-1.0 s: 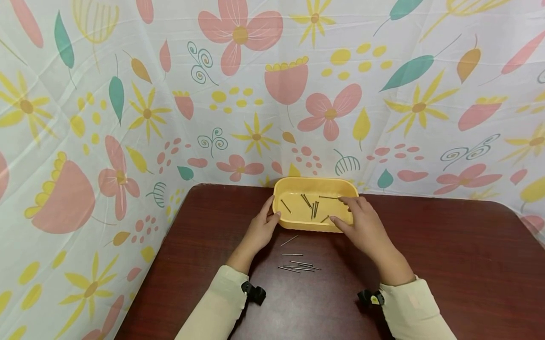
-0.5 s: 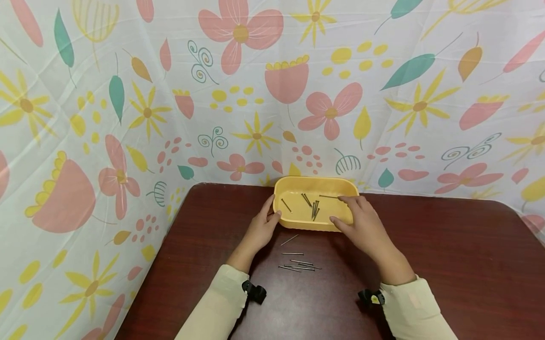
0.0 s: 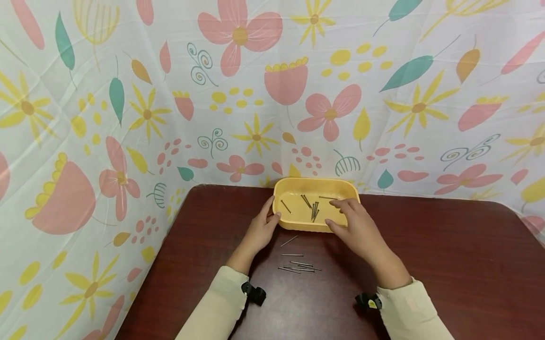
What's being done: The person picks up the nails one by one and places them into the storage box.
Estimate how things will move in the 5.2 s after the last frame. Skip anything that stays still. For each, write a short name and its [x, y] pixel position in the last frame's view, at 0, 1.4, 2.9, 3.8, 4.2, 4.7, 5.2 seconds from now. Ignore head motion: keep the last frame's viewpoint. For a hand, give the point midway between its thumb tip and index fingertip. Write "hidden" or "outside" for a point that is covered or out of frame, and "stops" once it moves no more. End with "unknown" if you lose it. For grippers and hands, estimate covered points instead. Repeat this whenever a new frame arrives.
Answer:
thin metal nail: [290, 241] [290, 241] [290, 252] stops
right hand: [338, 212] [305, 241] [309, 252] [311, 256] [311, 256] [310, 255] [309, 250]

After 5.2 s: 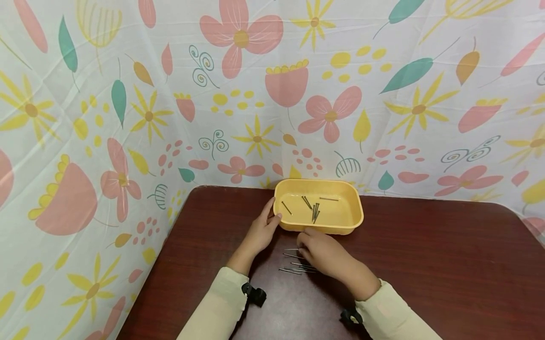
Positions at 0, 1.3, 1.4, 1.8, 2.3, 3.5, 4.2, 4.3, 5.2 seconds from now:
thin metal nail: [292, 249] [316, 221] [317, 220] [323, 218] [325, 212] stops
right hand: [309, 251] [333, 225] [335, 224] [340, 221] [341, 218] [333, 219] [317, 234] [315, 237] [309, 254]

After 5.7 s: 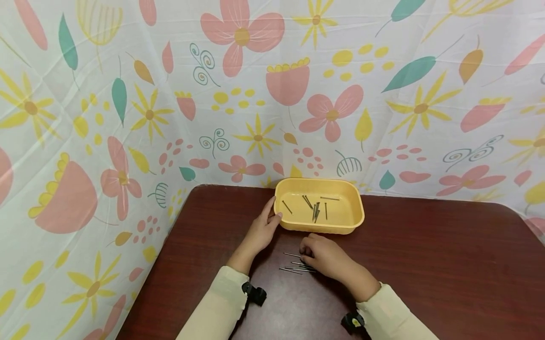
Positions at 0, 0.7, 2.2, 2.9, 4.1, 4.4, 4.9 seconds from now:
thin metal nail: [294, 255] [294, 256] [309, 229] [321, 218] [329, 212] [329, 212] [331, 217]
right hand: [311, 257] [313, 258] [326, 235] [339, 224] [347, 219] stops

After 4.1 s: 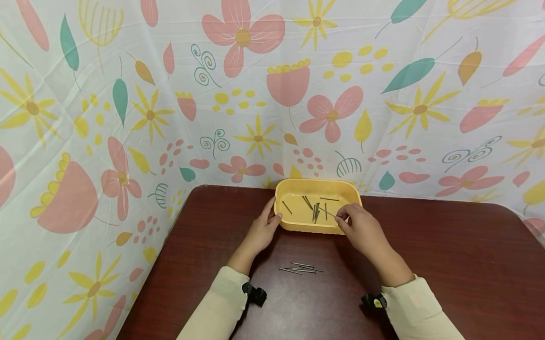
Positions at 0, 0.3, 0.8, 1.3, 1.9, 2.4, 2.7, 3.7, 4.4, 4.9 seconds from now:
right hand: [347, 219] [346, 220] [345, 215] [345, 215] [355, 209] [361, 208] [365, 208] [367, 207] stops

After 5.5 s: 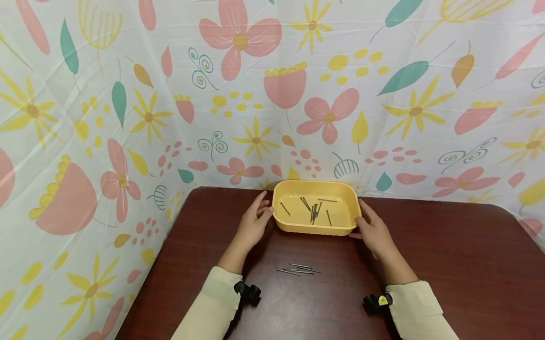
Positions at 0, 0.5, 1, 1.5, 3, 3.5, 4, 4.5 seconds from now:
thin metal nail: hidden hidden hidden hidden [299, 266] [299, 266] [298, 263] [298, 240]
left hand: [278, 198] [281, 204] [293, 231] [302, 255] [296, 270] [296, 271] [296, 265] [299, 243]

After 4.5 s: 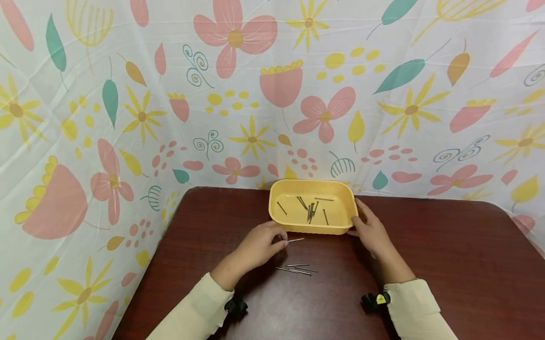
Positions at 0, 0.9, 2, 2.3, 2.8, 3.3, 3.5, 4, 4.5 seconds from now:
thin metal nail: [295, 240] [289, 211] [302, 212] stops
left hand: [297, 242] [290, 215] [292, 212] [293, 216] [294, 229] [294, 258] [291, 264] [287, 269] [286, 270]

